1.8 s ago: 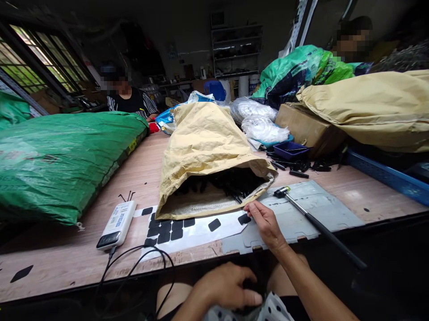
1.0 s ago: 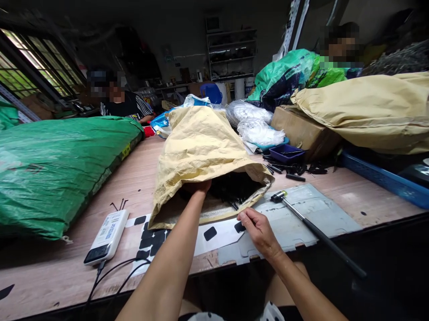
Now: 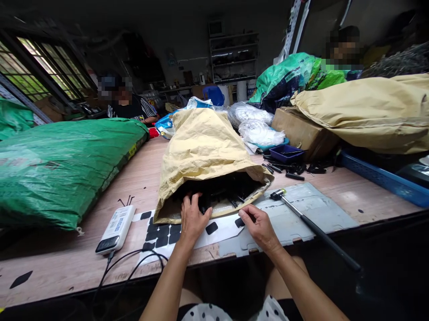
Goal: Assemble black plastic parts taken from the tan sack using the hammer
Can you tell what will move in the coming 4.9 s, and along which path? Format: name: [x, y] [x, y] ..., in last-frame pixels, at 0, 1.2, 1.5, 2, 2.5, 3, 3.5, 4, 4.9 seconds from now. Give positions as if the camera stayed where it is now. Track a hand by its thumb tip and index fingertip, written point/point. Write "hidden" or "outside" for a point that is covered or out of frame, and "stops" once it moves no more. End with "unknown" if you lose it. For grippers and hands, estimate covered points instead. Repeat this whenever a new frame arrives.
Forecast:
hammer with black handle: [308, 222] [276, 230] [260, 243] [262, 246] [314, 224] stops
black plastic stick part: [200, 203] [227, 226] [226, 224] [227, 225] [227, 222] [229, 223] [229, 222] [230, 222] [238, 244]
left hand: [208, 208]/[202, 194] [228, 230]/[228, 224] [228, 230]/[228, 224] [228, 230]/[228, 224] [227, 225]/[229, 221] [225, 221]/[229, 224] [225, 221]/[228, 224] [228, 225]/[229, 222] [239, 251]/[241, 246]
right hand: [241, 211]/[241, 218] [268, 224]/[266, 212] [251, 237]/[241, 220] [254, 237]/[241, 219] [304, 214]/[297, 200] [236, 226]/[236, 220] [233, 225]/[235, 224] [234, 226]/[232, 222] [243, 220]/[239, 215]

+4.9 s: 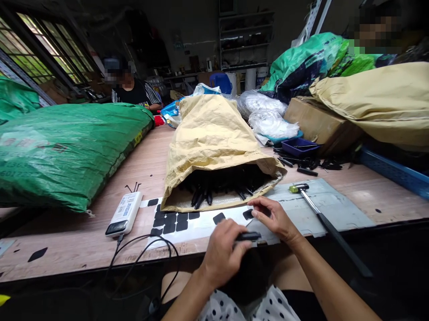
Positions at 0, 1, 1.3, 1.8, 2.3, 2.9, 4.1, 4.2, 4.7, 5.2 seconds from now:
hammer with black handle: [325, 221] [325, 221] [325, 221] [328, 225] [298, 225] [283, 238] [325, 224] stops
black plastic stick part: hidden hidden [193, 194] [240, 214] [237, 216] [238, 215] [226, 206] [226, 207] [226, 210] [217, 204]
left hand: [248, 243]/[250, 238] [195, 192]/[195, 191] [193, 195]/[194, 193] [239, 218]/[241, 212] [238, 220]/[237, 215] [237, 219]/[237, 215] [228, 208]/[223, 203] [229, 209]/[224, 204] [232, 215]/[230, 209] [219, 203]/[222, 205]
right hand: [253, 213]/[248, 207] [253, 210]/[249, 209] [254, 208]/[251, 208] [306, 201]/[312, 200] [285, 213]/[285, 202] [265, 224]/[251, 208] [237, 216]/[236, 210] [234, 215]/[235, 213] [235, 217]/[237, 222] [256, 197]/[254, 198]

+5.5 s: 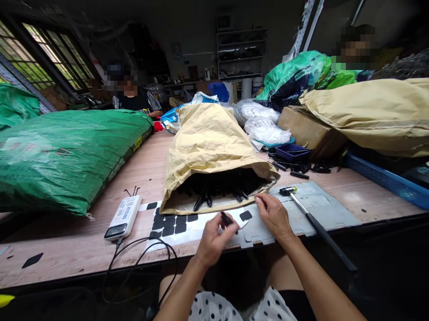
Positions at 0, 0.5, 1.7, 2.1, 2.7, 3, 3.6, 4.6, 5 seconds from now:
hammer with black handle: [314, 221] [314, 221] [314, 222] [304, 217] [261, 234] [268, 234] [313, 224] [308, 216] [308, 217]
left hand: [236, 227]/[238, 228] [246, 286]/[246, 270] [229, 219]/[229, 214] [230, 218]/[231, 213] [231, 218]/[231, 215] [230, 218]/[231, 213] [229, 216]/[229, 213] stops
right hand: [258, 198]/[255, 198] [257, 201]/[254, 198] [295, 202]/[299, 200] [287, 203]/[289, 197] [249, 222]/[236, 208] [254, 222]/[241, 207] [295, 207]/[288, 195] [291, 202]/[284, 191] [290, 202]/[284, 190]

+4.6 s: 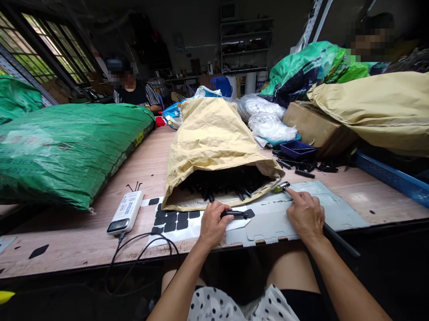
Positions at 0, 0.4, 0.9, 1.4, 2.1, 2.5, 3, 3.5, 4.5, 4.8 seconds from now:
hammer with black handle: [314, 217] [314, 218] [314, 215] [315, 216] [314, 216] [314, 216] [315, 216] [314, 216] [278, 232] [295, 229]
black plastic stick part: [233, 213] [233, 213] [258, 259] hidden hidden hidden hidden hidden hidden hidden
black plastic stick part: hidden hidden hidden hidden [214, 196] [220, 202] [234, 212] stops
left hand: [230, 215]/[232, 212] [229, 216]/[232, 212] [249, 260]/[253, 256] [238, 271]/[240, 263] [213, 199]/[218, 196] [222, 206]/[226, 197] [236, 215]/[236, 211] [236, 217]/[235, 211] stops
right hand: [296, 201]/[289, 190] [295, 202]/[289, 190] [294, 202]/[289, 190] [293, 203]/[289, 189] [294, 202]/[289, 189] [294, 202]/[289, 189] [294, 203]/[289, 189] [294, 198]/[293, 191] [260, 219]/[247, 207] [277, 211]/[268, 199]

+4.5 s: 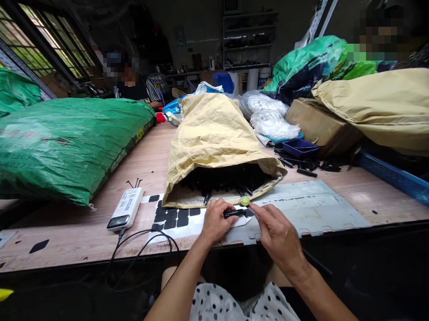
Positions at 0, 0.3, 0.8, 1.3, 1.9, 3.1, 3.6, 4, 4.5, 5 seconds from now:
hammer with black handle: [280, 232] [296, 229] [314, 221] stops
black plastic stick part: [235, 212] [235, 213] [235, 214] [237, 212] [235, 212] [234, 207] [254, 279] hidden hidden hidden
left hand: [236, 217]/[236, 212] [235, 217]/[236, 212] [234, 219]/[235, 212] [234, 215]/[236, 212] [233, 215]/[234, 213] [232, 207]/[233, 215] [254, 281]/[255, 275] unknown
right hand: [261, 218]/[248, 205] [278, 210]/[269, 198] [295, 199]/[290, 192] [245, 214]/[245, 212] [242, 215]/[244, 214] [252, 209]/[243, 206] [253, 208]/[244, 205] [252, 208]/[244, 206] [260, 204]/[253, 200] [260, 204]/[253, 200]

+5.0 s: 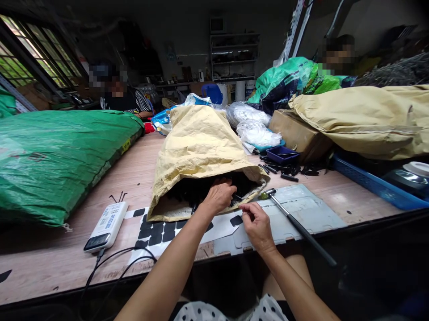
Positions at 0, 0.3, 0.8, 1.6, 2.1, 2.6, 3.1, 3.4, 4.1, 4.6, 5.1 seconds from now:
hammer with black handle: [296, 223] [296, 223] [295, 222] [267, 238] [256, 251] [279, 236] [299, 221] [295, 218] [291, 216] stops
black plastic stick part: [235, 196] [232, 208] [220, 231] [220, 224] [218, 224] [220, 224] [220, 223] [221, 222] [224, 223] stops
left hand: [230, 196]/[235, 195] [227, 209]/[233, 206] [204, 237]/[222, 227] [221, 228]/[222, 222] [221, 228]/[223, 221] [220, 229]/[222, 222] [220, 227]/[222, 221] [219, 224]/[223, 220] [219, 223]/[223, 221] [224, 229]/[224, 221] [221, 227]/[223, 224]
right hand: [246, 212]/[239, 208] [248, 210]/[242, 207] [283, 210]/[285, 204] [258, 232]/[254, 215] [246, 238]/[232, 221] [271, 226]/[261, 208] [287, 208]/[280, 198] [280, 205]/[277, 196] [229, 230]/[234, 226] [228, 225]/[231, 223] [227, 228]/[233, 228]

